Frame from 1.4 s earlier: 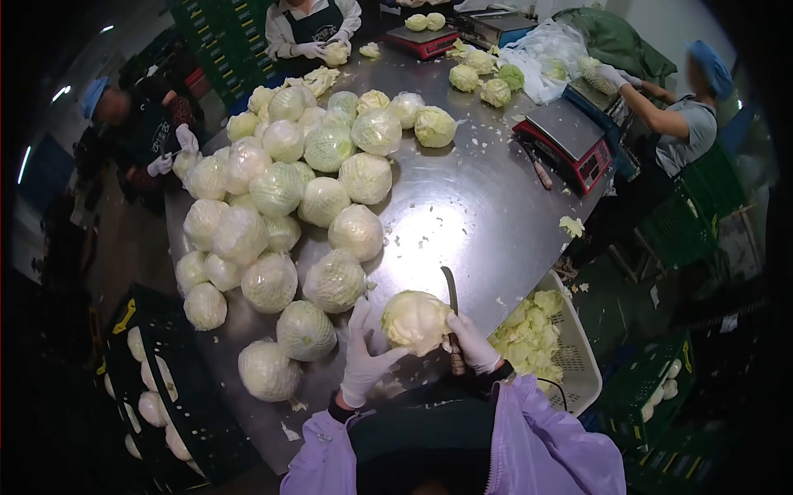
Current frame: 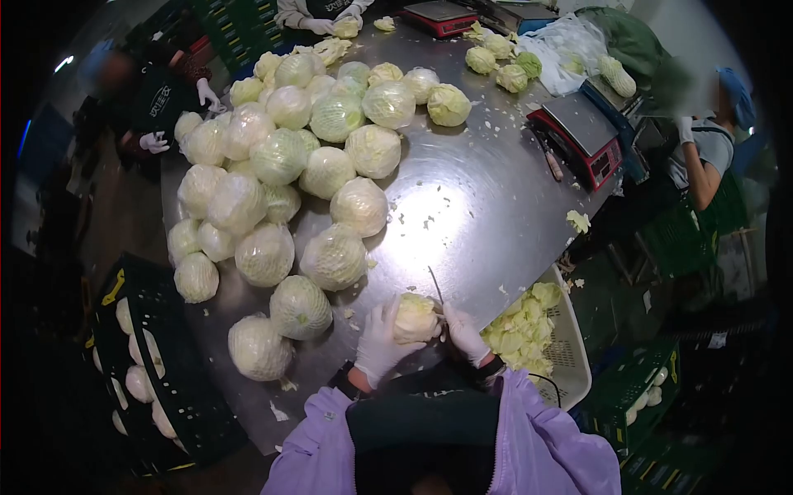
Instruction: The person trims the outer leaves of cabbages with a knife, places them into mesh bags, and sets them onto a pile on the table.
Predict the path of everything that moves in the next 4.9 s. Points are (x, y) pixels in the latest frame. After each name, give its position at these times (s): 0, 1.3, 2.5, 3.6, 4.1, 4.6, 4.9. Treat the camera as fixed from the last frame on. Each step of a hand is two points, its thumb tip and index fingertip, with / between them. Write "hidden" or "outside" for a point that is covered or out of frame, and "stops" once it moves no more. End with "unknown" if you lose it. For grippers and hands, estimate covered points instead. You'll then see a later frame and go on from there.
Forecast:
curved knife with wooden handle: (441, 301) (445, 283) (457, 299) (445, 305) (489, 290) (508, 304) (463, 304)
pale yellow cabbage: (414, 318) (373, 319) (401, 305) (400, 300) (400, 305) (395, 305) (415, 305)
large outer cabbage leaves: hidden (427, 288) (436, 273) (436, 273) (455, 299) (547, 323) hidden
torn cabbage leaf: hidden hidden hidden hidden hidden (451, 318) (451, 301)
left hand: (420, 345)/(395, 298) (384, 342)/(350, 306) (406, 330)/(370, 288) (407, 329)/(374, 278) (377, 318)/(377, 288) (336, 300)/(379, 286) (398, 318)/(402, 278)
right hand: (446, 305)/(428, 304) (444, 293)/(448, 276) (442, 319)/(443, 290) (433, 315)/(438, 289) (478, 290)/(462, 288) (492, 311)/(487, 292) (444, 319)/(448, 289)

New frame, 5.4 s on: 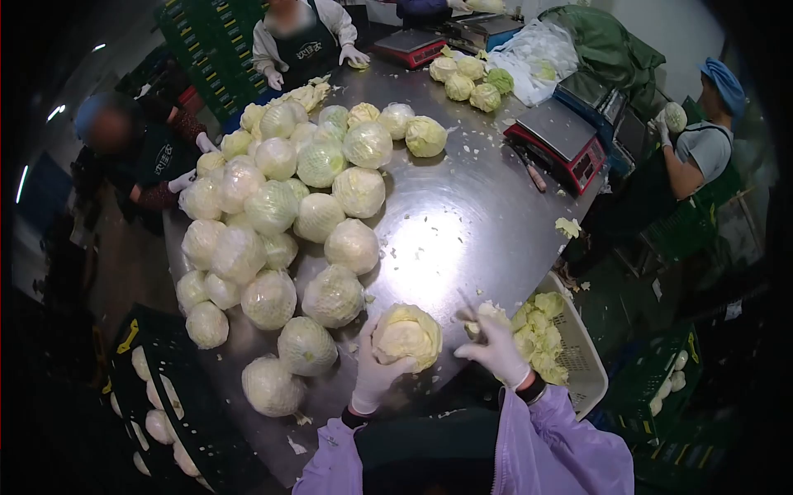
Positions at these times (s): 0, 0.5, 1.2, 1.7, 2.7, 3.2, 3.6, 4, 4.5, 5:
curved knife with wooden handle: (477, 319) (514, 335) (468, 292) (420, 302) (433, 362) (427, 349) (425, 341) (423, 331) (421, 319) (430, 328)
pale yellow cabbage: (406, 338) (392, 349) (473, 258) (468, 130) (467, 105) stops
large light green cabbage: (333, 296) (333, 296) (321, 294) (379, 314) (403, 348) (391, 338) (400, 338) (416, 346) (385, 353) (394, 367)
white mesh and plastic wrapper: (333, 296) (333, 296) (321, 294) (380, 314) (403, 349) (391, 338) (400, 338) (416, 345) (385, 353) (405, 357)
torn cabbage leaf: (487, 319) (499, 296) hidden hidden hidden hidden hidden hidden hidden hidden
left hand: (413, 362)/(382, 316) (396, 342)/(410, 326) (357, 324)/(330, 301) (369, 327)/(345, 297) (413, 372)/(373, 336) (402, 350)/(370, 323) (399, 338)/(381, 321) (411, 343)/(419, 333) (383, 361)/(372, 331) (389, 356)/(388, 334)
right hand: (468, 333)/(474, 312) (514, 299)/(506, 314) (481, 256)/(460, 262) (406, 291)/(397, 295) (436, 374)/(439, 364) (427, 359)/(434, 353) (429, 352)/(426, 340) (442, 360)/(440, 352) (409, 334)/(409, 331) (424, 346)/(413, 346)

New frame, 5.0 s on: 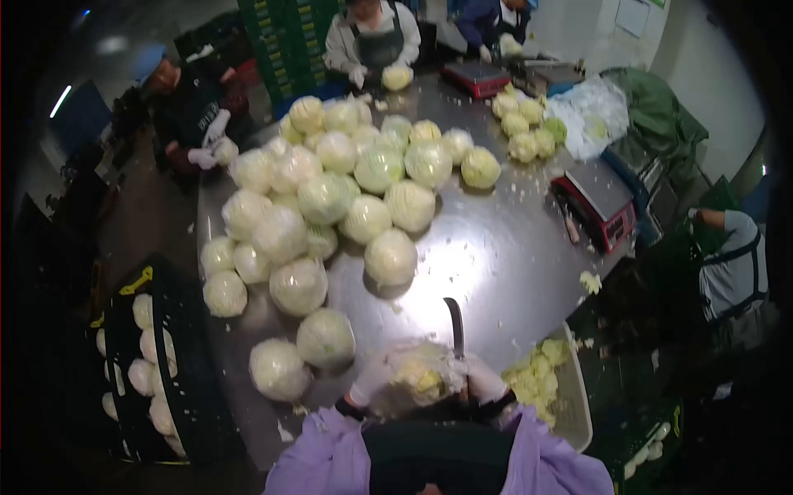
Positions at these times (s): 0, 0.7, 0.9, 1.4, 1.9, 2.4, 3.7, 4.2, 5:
curved knife with wooden handle: (458, 346) (515, 313) (490, 321) (463, 335) (458, 341) (521, 343) (481, 365) (496, 357) (496, 336)
large light green cabbage: (419, 375) (424, 377) (420, 376) (427, 379) (438, 344) (392, 333) (448, 352) (432, 362) (465, 361)
white mesh and plastic wrapper: (429, 369) (461, 363) (453, 366) (428, 356) (425, 346) (460, 359) hidden hidden hidden
left hand: (411, 366)/(414, 345) (411, 371)/(415, 357) (411, 375)/(409, 350) (414, 352)/(417, 348) (414, 337)/(427, 341) (490, 382)/(496, 356) (432, 375)/(422, 345) (384, 344)/(421, 340) (445, 356)/(444, 329)
right hand: (449, 362)/(437, 361) (498, 323)/(499, 326) (473, 340)/(478, 330) (454, 343)/(459, 340) (447, 363)/(452, 335) (504, 363)/(498, 345) (477, 364)/(466, 362) (470, 373)/(476, 340) (491, 347)/(467, 338)

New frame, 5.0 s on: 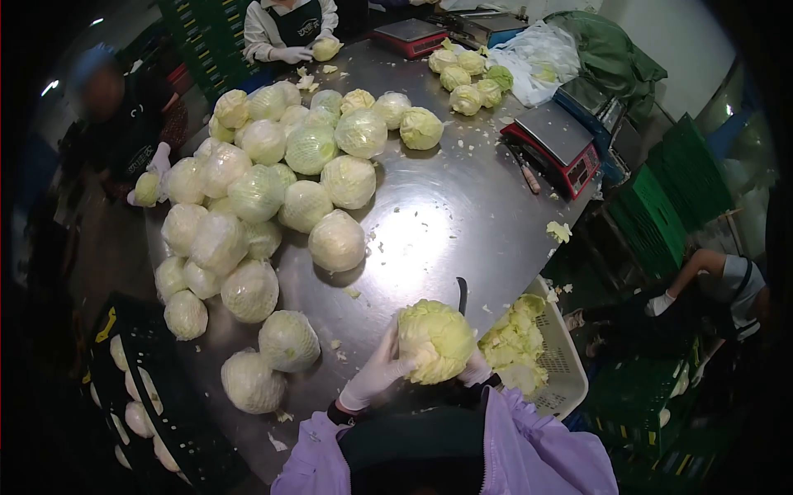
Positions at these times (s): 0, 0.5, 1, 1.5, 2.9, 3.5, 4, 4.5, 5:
curved knife with wooden handle: (462, 309) (464, 267) (464, 226) (449, 310) (408, 338) (429, 354) (423, 326) (397, 346) (400, 338)
large light green cabbage: (434, 340) (461, 272) (484, 149) (474, 118) stops
small pale cabbage: (146, 188) (146, 188) (146, 188) (176, 390) (360, 361) (394, 331) (415, 325) (369, 351) (371, 350)
left hand: (404, 347)/(401, 314) (398, 331)/(395, 309) (305, 362)/(289, 350) (210, 374)/(173, 376) (385, 378)/(363, 324) (413, 352)/(380, 323) (419, 356)/(388, 321) (391, 368)/(359, 336) (394, 364)/(364, 332)
right hand: (458, 322)/(431, 316) (487, 281)/(458, 268) (462, 224)/(443, 221) (438, 305)/(422, 310) (400, 359)/(394, 327) (434, 361)/(437, 349) (428, 341)/(429, 337) (404, 356)/(403, 333) (402, 344)/(400, 330)

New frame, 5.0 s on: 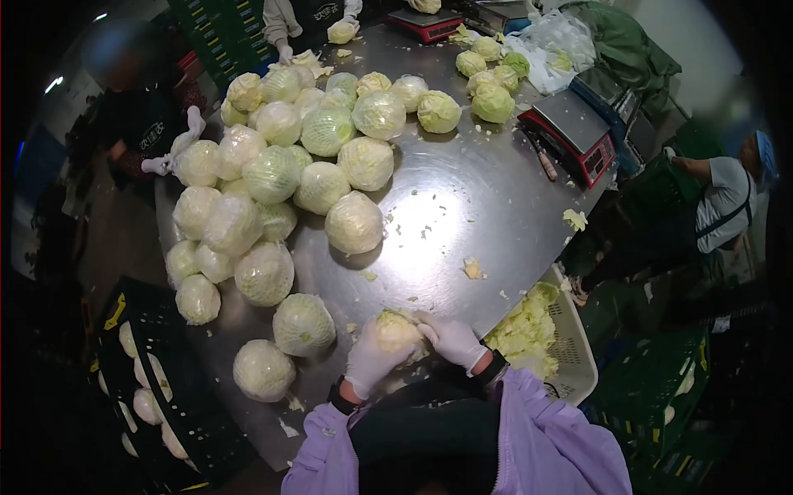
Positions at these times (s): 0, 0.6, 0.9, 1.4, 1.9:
curved knife with wooden handle: (418, 322) (426, 308) (423, 314) stops
small pale cabbage: (396, 332) (411, 328) (396, 340) (385, 338) (368, 341)
pale green cabbage leaf: hidden hidden (407, 315) (386, 298) (386, 298)
left hand: (411, 349)/(381, 316) (421, 348)/(394, 317) (397, 363)/(383, 320) (400, 354)/(365, 327) (365, 350)/(347, 326)
right hand: (420, 328)/(417, 314) (436, 317)/(429, 307) (414, 319)/(420, 311) (406, 338)/(411, 316) (409, 330)/(407, 322)

